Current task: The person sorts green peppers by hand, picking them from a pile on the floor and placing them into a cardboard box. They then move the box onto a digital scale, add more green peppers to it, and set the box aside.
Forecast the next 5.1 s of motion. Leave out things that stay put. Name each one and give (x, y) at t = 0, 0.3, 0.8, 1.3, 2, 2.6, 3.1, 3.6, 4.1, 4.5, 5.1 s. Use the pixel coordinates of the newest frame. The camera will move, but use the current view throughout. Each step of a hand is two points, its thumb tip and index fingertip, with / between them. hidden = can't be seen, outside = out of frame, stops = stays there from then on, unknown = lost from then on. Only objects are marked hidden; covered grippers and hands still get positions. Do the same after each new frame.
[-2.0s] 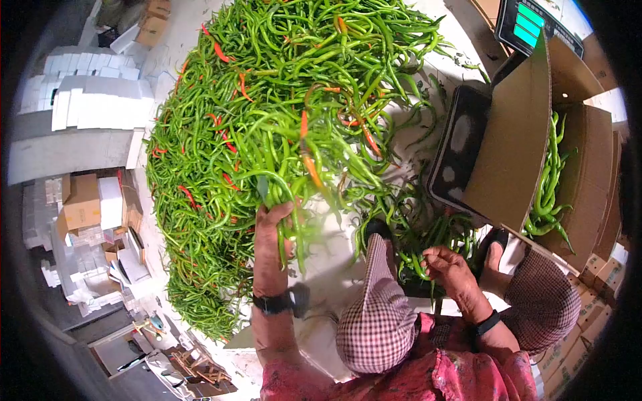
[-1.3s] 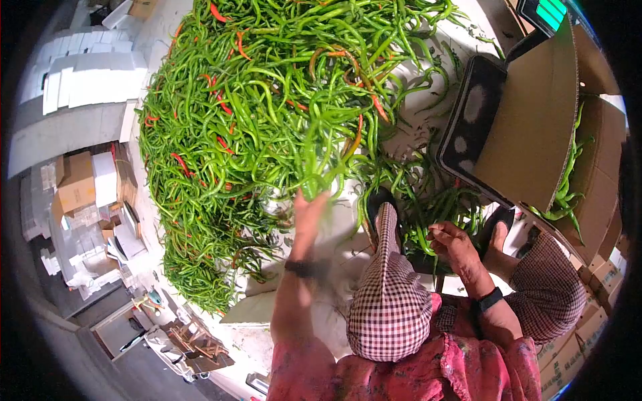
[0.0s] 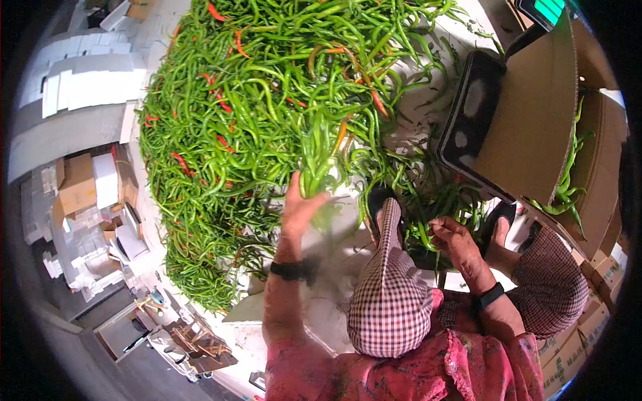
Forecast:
bunch of green peppers: (315, 162) (249, 177) (323, 367) (409, 362) (446, 323) (455, 308) (441, 307) (448, 313) (446, 306) (444, 316) (456, 293)
orange and green pepper: (341, 135) (304, 122) (517, 317) (568, 327) hidden hidden hidden hidden hidden hidden hidden
dark green pepper: hidden hidden hidden hidden hidden (481, 328) (523, 328) hidden hidden hidden hidden
long curved green pepper: hidden hidden hidden hidden hidden hidden hidden hidden (480, 328) (529, 306) (608, 248)
left hand: (324, 192)/(311, 170) (265, 225)/(263, 170) outside/(344, 331) outside/(421, 336) (443, 358)/(464, 284) (461, 334)/(469, 291) (439, 342)/(456, 275) (450, 346)/(463, 277) (458, 335)/(461, 273) (454, 331)/(457, 298) (458, 322)/(462, 275)
right hand: (437, 226)/(430, 225) (438, 233)/(433, 231) outside/(481, 336) (551, 343)/(548, 324) (498, 360)/(499, 347) (488, 335)/(475, 327) (513, 352)/(522, 336) (472, 370)/(486, 354) (490, 349)/(480, 341) (526, 326)/(517, 323) unknown

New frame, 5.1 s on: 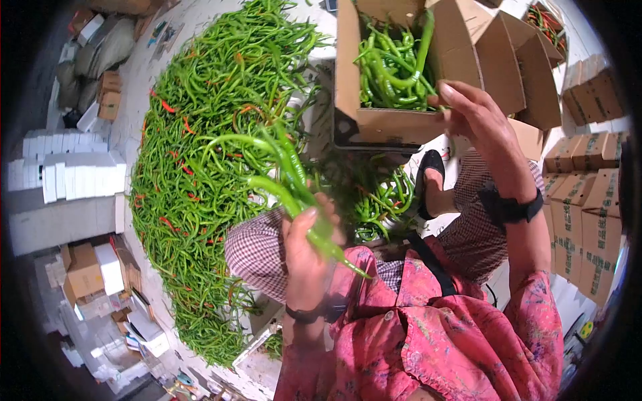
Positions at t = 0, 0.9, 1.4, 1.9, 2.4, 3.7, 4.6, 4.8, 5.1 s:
bunch of green peppers: (296, 190) (326, 213) (337, 211) (345, 216) (346, 214) (357, 197) hidden hidden hidden
small bunch of green peppers: hidden hidden hidden (384, 197) (390, 190) (440, 172) hidden hidden hidden
hooked green pepper: hidden hidden hidden hidden hidden hidden (423, 180) (420, 179) (361, 90)
long green pepper: hidden hidden hidden hidden hidden hidden (411, 178) (447, 187) (542, 124)
left hand: (309, 210)/(306, 184) (326, 240)/(338, 201) (340, 234)/(349, 197) (352, 220)/(353, 201) (357, 216)/(349, 196) (370, 200)/(364, 178) (396, 221)/(392, 208) (381, 213)/(374, 198) (362, 132)/(353, 121)
right hand: (450, 85)/(438, 89) (342, 184)/(341, 177) (368, 202)/(367, 175) (389, 172)/(381, 175) (371, 196)/(363, 193) (444, 157)/(425, 149) (419, 210)/(402, 175) (444, 199)/(424, 175) (543, 144)/(522, 114)

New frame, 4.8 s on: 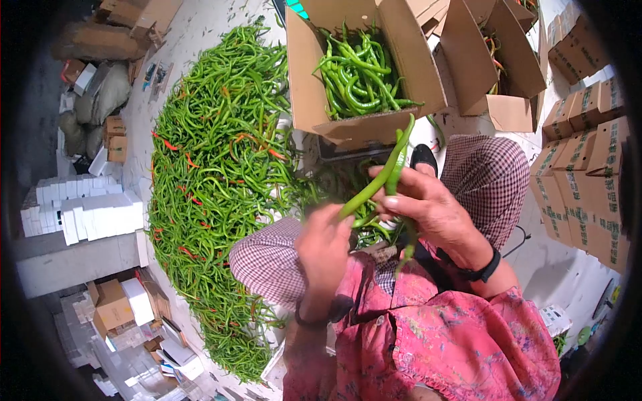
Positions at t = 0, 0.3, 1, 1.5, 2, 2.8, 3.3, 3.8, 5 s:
hooked green pepper: (379, 180) (289, 116) hidden hidden hidden hidden hidden hidden hidden
long green pepper: (393, 185) (473, 95) outside hidden hidden hidden hidden hidden hidden
bunch of green peppers: hidden hidden hidden hidden hidden hidden (247, 168) (215, 184) (186, 224)
left hand: (344, 219)/(336, 206) (294, 154)/(291, 145) (236, 166)/(238, 159) (281, 215)/(282, 209) (266, 197)/(264, 194) (252, 190)/(253, 185) (261, 174)/(250, 159) (227, 182)/(225, 181) (184, 219)/(184, 212)
right hand: (387, 198)/(372, 178) (476, 118)/(449, 92) (339, 10)/(348, 19) (362, 61)/(369, 57) (335, 146)/(335, 138) (325, 196)/(329, 201) (332, 196)/(335, 201) (333, 193)/(337, 196) (220, 174)/(219, 165)

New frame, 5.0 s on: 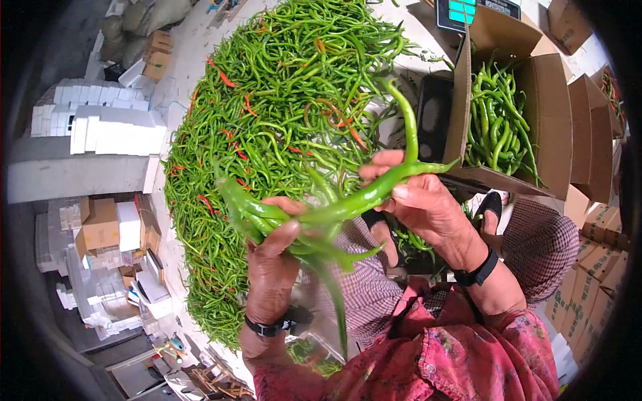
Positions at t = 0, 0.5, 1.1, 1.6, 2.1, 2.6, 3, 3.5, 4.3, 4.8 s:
bunch of green peppers: (291, 229) (357, 272) (396, 286) (402, 273) (408, 264) (426, 267) (430, 260) (431, 255) (416, 248) (482, 229)
pair of long green peppers: (393, 178) (446, 196) (514, 206) (587, 181) (523, 112) stops
left hand: (294, 224)/(287, 207) (368, 269)/(360, 244) (384, 278)/(401, 262) (398, 260)/(400, 243) (405, 253)/(414, 234) (436, 276)/(443, 233) (446, 266)/(447, 235) (446, 257)/(444, 232) (432, 247)/(429, 229) (432, 276)/(434, 247)
right hand: (397, 188)/(373, 162) (495, 203)/(460, 181) (553, 222)/(533, 203) (600, 210)/(591, 197) (537, 203)/(521, 183) (469, 266)/(462, 274) (462, 279)/(480, 263) (465, 275)/(470, 266) (484, 288)/(490, 259) (504, 255)/(488, 239)

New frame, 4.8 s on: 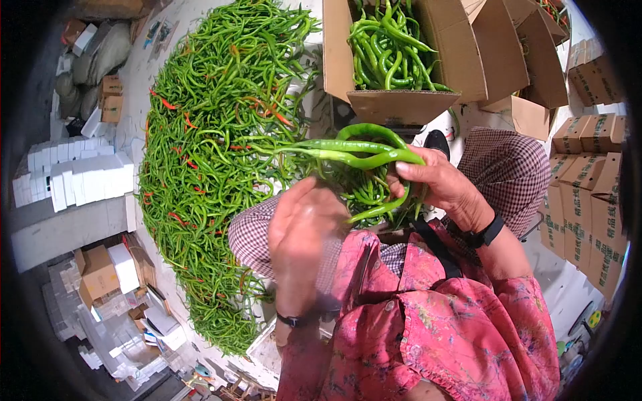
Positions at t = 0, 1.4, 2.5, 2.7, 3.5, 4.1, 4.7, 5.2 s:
bunch of green peppers: (376, 152) (421, 47) (399, 21) stops
pair of red-green peppers: hidden hidden hidden hidden hidden (269, 113) (269, 112) (266, 133)
left hand: (308, 205)/(312, 179) (374, 131)/(367, 106) (252, 194)/(254, 170) (246, 177)/(249, 170) (292, 200)/(295, 200) (283, 168)/(283, 165) (279, 116)/(260, 114) (271, 141)/(273, 142)
right hand: (398, 168)/(377, 159) (455, 80)/(425, 72) (414, 13)/(417, 18) (413, 37)/(414, 22) outside (423, 19)/(419, 3) (323, 169)/(328, 174) (320, 152)/(323, 156)

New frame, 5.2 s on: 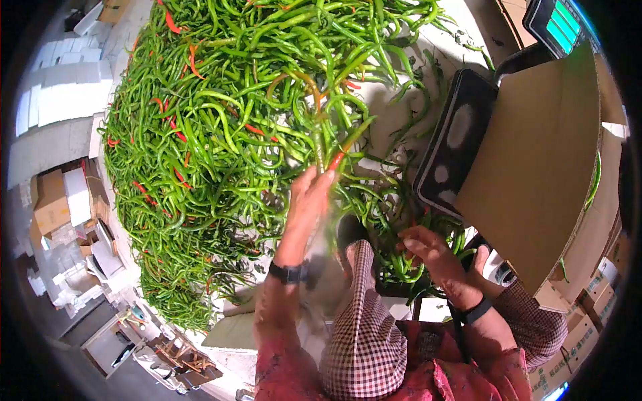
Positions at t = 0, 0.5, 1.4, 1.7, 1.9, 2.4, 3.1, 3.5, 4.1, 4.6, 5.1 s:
pair of red-green peppers: (329, 158) (374, 192) (394, 178) (394, 173) (409, 177) (442, 222) (505, 391) (544, 391) (579, 345) (579, 338) (576, 335)
curled green pepper with orange tip: (281, 77) (281, 77) (281, 77) (291, 76) (319, 84) (287, 163) outside hidden hidden (578, 228) (589, 238)
left hand: (331, 174)/(330, 171) (368, 214)/(373, 206) (360, 148)/(360, 146) (328, 99)/(317, 98) (331, 108)/(332, 110) (298, 252)/(319, 228) outside outside (616, 253)/(616, 242) (549, 269)/(559, 229) (565, 279)/(565, 258)
right hand: (407, 242)/(401, 237) (381, 184)/(368, 179) (393, 195)/(391, 180) (402, 192)/(389, 178) (416, 183)/(395, 170) (449, 229)/(426, 204) outside/(494, 365) (530, 400)/(535, 377) (571, 352)/(575, 334) (568, 347)/(570, 330) (562, 348)/(568, 321)

